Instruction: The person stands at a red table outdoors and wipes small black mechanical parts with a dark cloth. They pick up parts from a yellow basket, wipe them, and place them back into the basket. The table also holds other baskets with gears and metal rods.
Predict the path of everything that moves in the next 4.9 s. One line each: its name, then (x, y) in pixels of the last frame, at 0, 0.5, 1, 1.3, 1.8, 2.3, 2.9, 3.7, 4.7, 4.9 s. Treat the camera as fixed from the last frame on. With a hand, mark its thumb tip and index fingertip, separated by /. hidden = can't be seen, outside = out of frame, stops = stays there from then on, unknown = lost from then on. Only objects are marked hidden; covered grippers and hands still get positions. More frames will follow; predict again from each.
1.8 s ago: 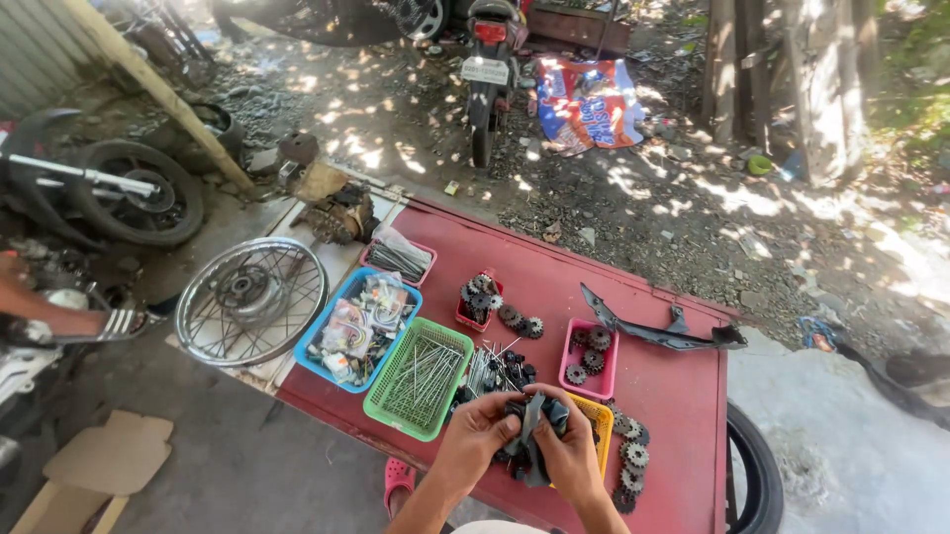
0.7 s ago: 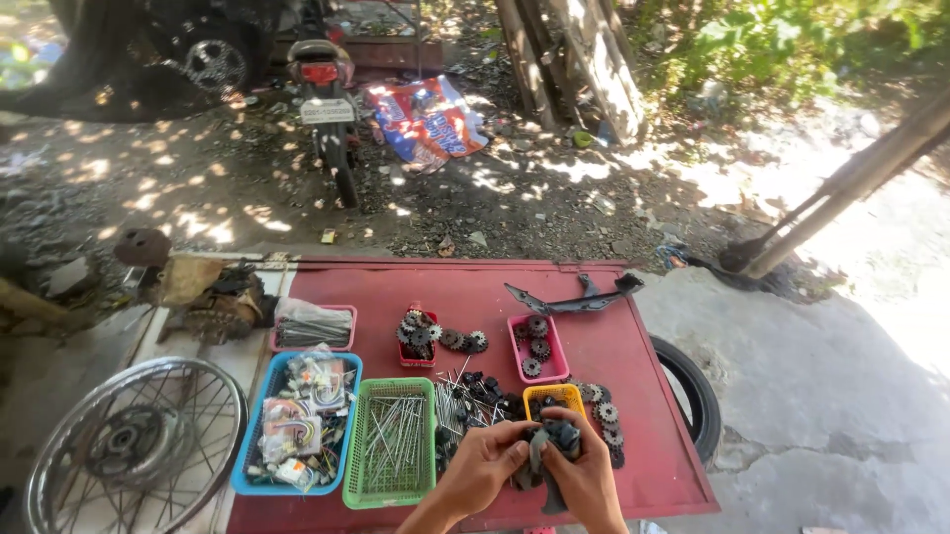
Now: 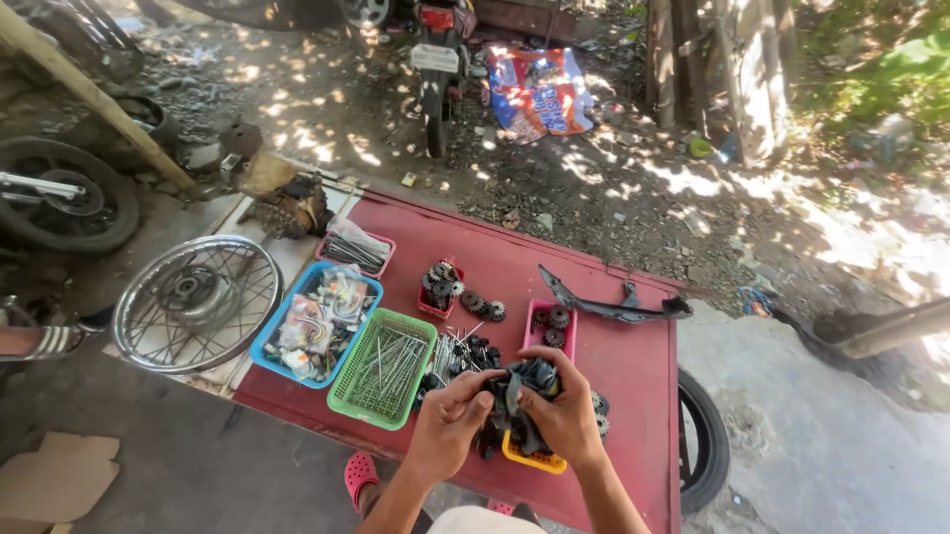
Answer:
dark gray cloth: (530, 386) (517, 370) (499, 394) (503, 388) (528, 406) (525, 401) (506, 407) (555, 415) (490, 392) (477, 410)
small black plastic part: (497, 392) (478, 358) (469, 368) (471, 365) (500, 398) (498, 402) (464, 385) (524, 394) (456, 361) (461, 361)
left hand: (491, 397)/(506, 379) (473, 382)/(480, 347) (459, 389)/(475, 355) (464, 389)/(476, 354) (503, 418)/(512, 381) (501, 424)/(507, 388) (461, 411)/(478, 374) (522, 418)/(534, 378) (448, 384)/(465, 350) (452, 379)/(469, 344)
right hand: (512, 393)/(521, 357) (522, 356)/(514, 338) (497, 390)/(500, 371) (497, 392)/(501, 364) (520, 405)/(519, 372) (513, 397)/(514, 373) (501, 400)/(502, 388) (547, 408)/(546, 389) (489, 386)/(485, 373) (479, 401)/(483, 386)

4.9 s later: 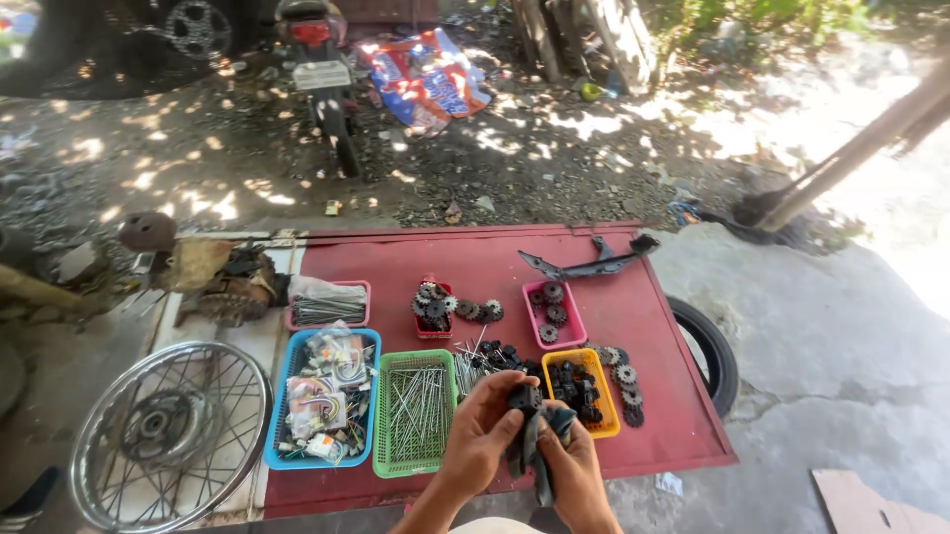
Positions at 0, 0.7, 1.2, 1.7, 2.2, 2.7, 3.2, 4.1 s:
dark gray cloth: (542, 435) (612, 406) (598, 420) (555, 411) (578, 435) (605, 403) (600, 415) (574, 419)
small black plastic part: (522, 398) (576, 408) (580, 411) (535, 417) (554, 435) (582, 410) (582, 418) (550, 416)
left hand: (521, 420)/(522, 377) (587, 427)/(571, 395) (591, 426)/(575, 398) (544, 437)/(537, 406) (559, 458)/(553, 429) (595, 426)/(582, 403) (594, 439)/(582, 411) (548, 430)/(557, 406)
right hand: (542, 425)/(535, 408) (613, 386)/(594, 388) (602, 423)/(584, 398) (548, 404)/(544, 387) (574, 425)/(571, 406) (607, 420)/(588, 381) (602, 417)/(588, 390) (575, 420)/(574, 393)

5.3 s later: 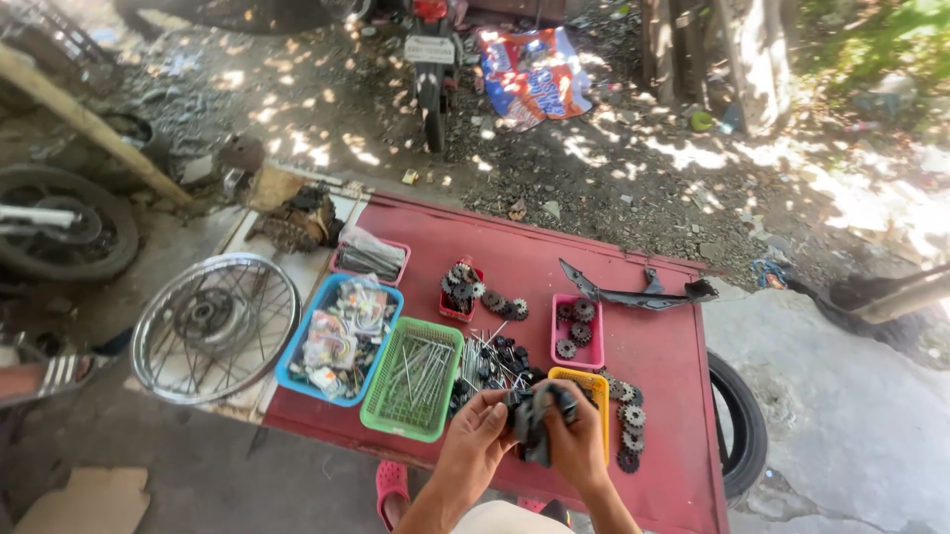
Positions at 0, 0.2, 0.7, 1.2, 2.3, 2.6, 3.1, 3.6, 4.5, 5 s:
dark gray cloth: (543, 414) (550, 389) (507, 424) (567, 454) (580, 410) (553, 415) (549, 423) (558, 426) (634, 392) (604, 380)
small black plastic part: (515, 402) (500, 389) (476, 425) (538, 422) (556, 430) hidden hidden hidden hidden hidden
small black plastic part: hidden hidden hidden hidden hidden hidden (521, 423) (528, 409) (593, 398) (536, 379)
left hand: (503, 411)/(513, 400) (497, 401)/(497, 381) (482, 448)/(500, 389) (543, 437)/(546, 409) (567, 449)/(564, 431) (511, 424)/(501, 412) (526, 428)/(520, 415) (542, 421)/(545, 397) (609, 411)/(594, 383) (543, 397)/(529, 366)
right hand: (542, 402)/(534, 390) (562, 380)/(551, 368) (496, 430)/(510, 401) (558, 441)/(559, 429) (580, 398)/(580, 394) (555, 400)/(552, 408) (551, 415)/(553, 416) (557, 420)/(556, 420) (657, 387)/(642, 373) (591, 380)/(608, 373)

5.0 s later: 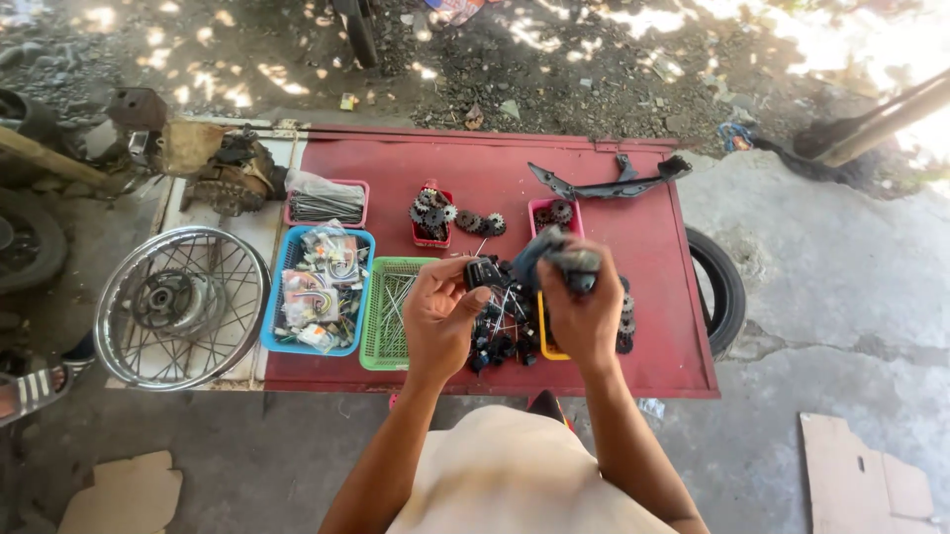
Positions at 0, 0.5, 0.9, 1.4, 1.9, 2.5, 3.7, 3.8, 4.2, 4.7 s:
dark gray cloth: (552, 260) (491, 321) (537, 298) (593, 301) (533, 319) (525, 326) (579, 308) (570, 316) (536, 325) (522, 317)
small black plastic part: (481, 274) (462, 303) (500, 295) (556, 305) (498, 310) (496, 317) (558, 322) (545, 319) (506, 309) (493, 314)
left hand: (490, 291)/(472, 262) (477, 321)/(472, 285) (511, 315)/(503, 281) (569, 319)/(552, 291) (503, 324)/(496, 297) (500, 337)/(500, 303) (568, 347)/(560, 313) (555, 342)/(547, 308) (516, 325)/(507, 290) (507, 325)/(504, 298)
right hand: (538, 262)/(555, 252) (478, 314)/(479, 300) (525, 303)/(528, 282) (572, 299)/(575, 292) (522, 315)/(518, 308) (517, 319)/(517, 315) (568, 308)/(568, 294) (562, 316)/(560, 300) (522, 315)/(526, 299) (508, 307)/(511, 297)

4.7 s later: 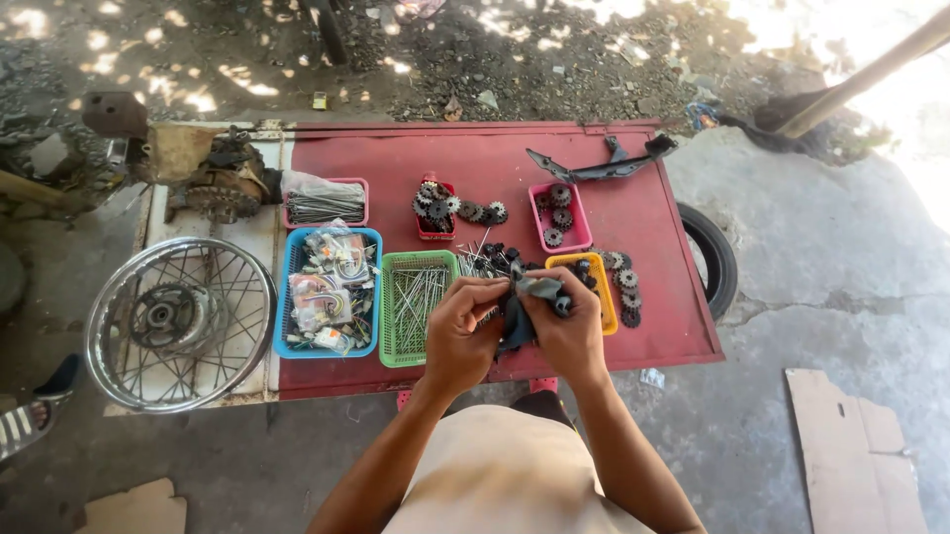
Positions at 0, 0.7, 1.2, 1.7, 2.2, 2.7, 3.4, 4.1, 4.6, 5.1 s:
dark gray cloth: (531, 301) (590, 293) (533, 304) (519, 315) (556, 289) (595, 301) (517, 310) (546, 300) (613, 280) (564, 297)
small black plastic part: (502, 301) (568, 305) (507, 298) (499, 314) (529, 290) (559, 298) (491, 296) (518, 274) (572, 286) (525, 285)
left hand: (516, 311)/(512, 284) (570, 321)/(583, 291) (523, 298)/(519, 276) (515, 320)/(516, 296) (544, 301)/(544, 265) (571, 310)/(563, 283) (494, 301)/(497, 288) (507, 284)/(512, 255) (569, 303)/(567, 279) (520, 293)/(521, 275)
right hand: (517, 292)/(518, 283) (581, 284)/(577, 279) (526, 303)/(527, 278) (519, 309)/(516, 286) (554, 278)/(545, 259) (586, 291)/(575, 279) (500, 303)/(504, 288) (538, 292)/(537, 282) (602, 273)/(597, 263) (548, 285)/(542, 266)

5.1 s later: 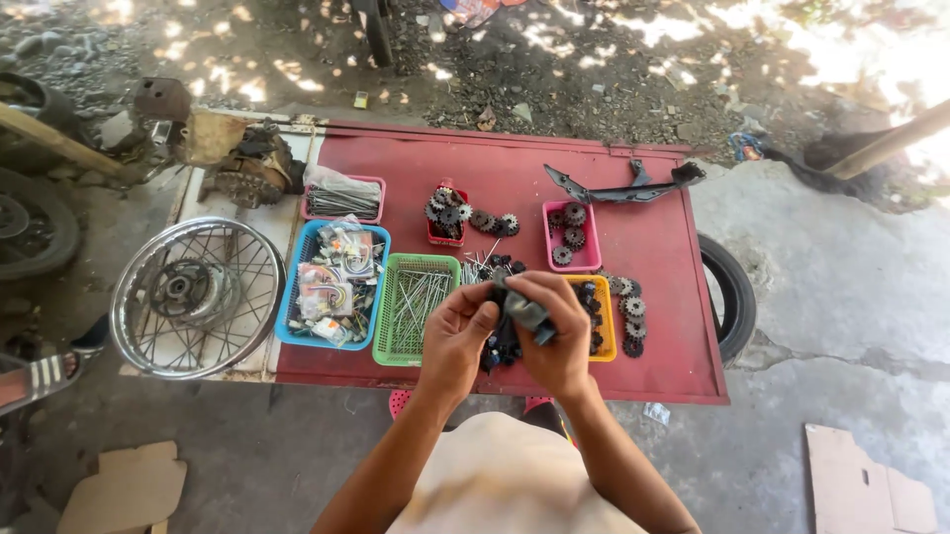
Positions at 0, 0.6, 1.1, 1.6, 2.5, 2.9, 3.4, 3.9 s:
dark gray cloth: (522, 313) (464, 335) (535, 329) (577, 335) (469, 346) (513, 354) (597, 349) (524, 339)
small black plastic part: (497, 297) (462, 312) (510, 297) (528, 316) (467, 321) (495, 310) (537, 307) (506, 299)
left hand: (490, 304)/(496, 286) (461, 314)/(474, 304) (507, 300)/(516, 285) (520, 313)/(528, 296) (471, 320)/(483, 312) (487, 304)/(497, 298) (516, 302)/(537, 289) (504, 299)/(513, 298)
right hand: (510, 299)/(506, 280) (456, 315)/(455, 304) (521, 317)/(520, 295) (567, 323)/(565, 306) (460, 338)/(457, 304) (504, 348)/(498, 310) (595, 340)/(588, 307) (520, 340)/(513, 288)

